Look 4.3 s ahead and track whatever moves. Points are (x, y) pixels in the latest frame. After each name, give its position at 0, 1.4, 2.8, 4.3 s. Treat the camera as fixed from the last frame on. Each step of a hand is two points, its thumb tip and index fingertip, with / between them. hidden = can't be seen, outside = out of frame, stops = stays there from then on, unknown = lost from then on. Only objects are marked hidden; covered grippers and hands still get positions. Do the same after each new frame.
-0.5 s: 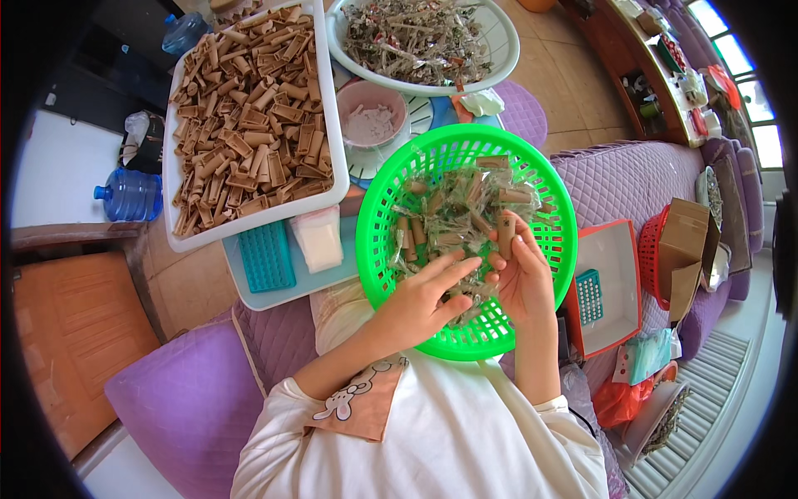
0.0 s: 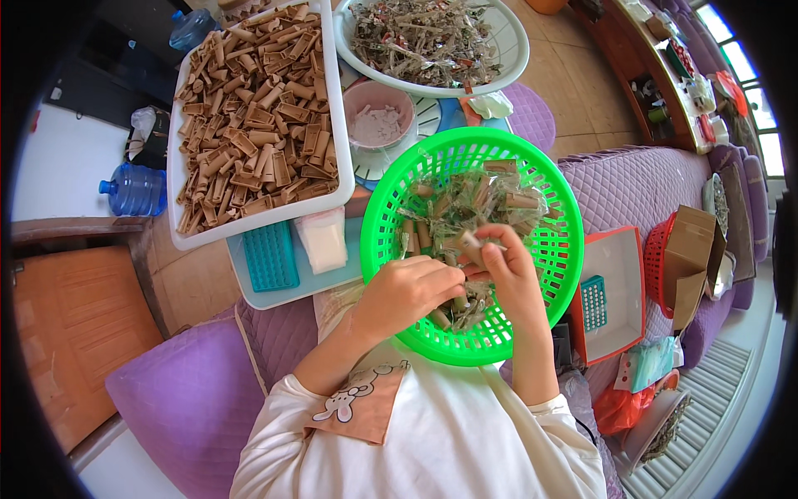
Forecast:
brown bamboo-shaped tube piece: (473, 247) (466, 249) (450, 277) (453, 290)
left hand: (462, 290)/(455, 279) (471, 290)/(446, 252) (344, 247)/(337, 238) (315, 242)/(311, 242)
right hand: (485, 244)/(475, 232) (477, 260)/(462, 242) (460, 277)/(456, 261) (461, 305)/(460, 279)

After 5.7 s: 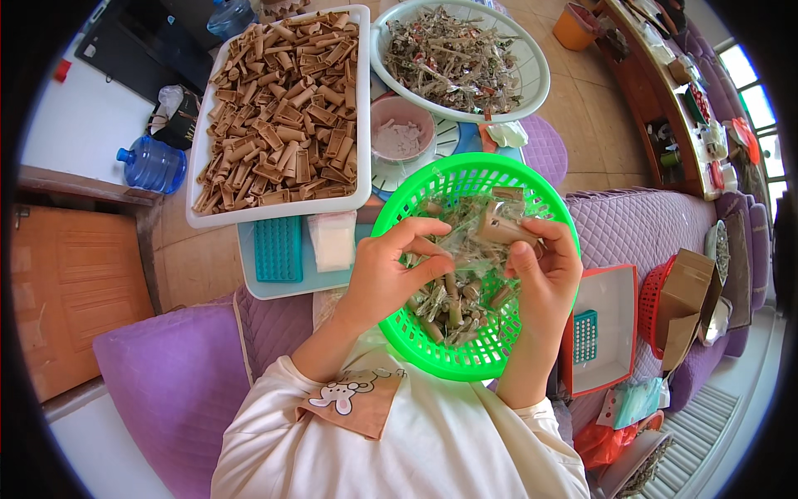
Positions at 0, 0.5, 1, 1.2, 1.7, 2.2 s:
brown bamboo-shaped tube piece: (507, 232) (485, 243) (480, 264) (474, 259) (460, 251) (462, 247)
small clear plastic bag: (464, 243) (454, 245) (453, 255) (448, 252) (450, 250) (456, 248)
left hand: (449, 265)/(443, 228) (447, 259)/(437, 226) (458, 278)/(452, 218) (456, 283)/(447, 216) (460, 277)/(461, 220) (469, 268)/(453, 197)
right hand: (508, 246)/(521, 228) (485, 260)/(505, 240) (480, 276)/(499, 261) (474, 274)/(490, 252) (475, 256)/(480, 235) (472, 260)/(479, 242)

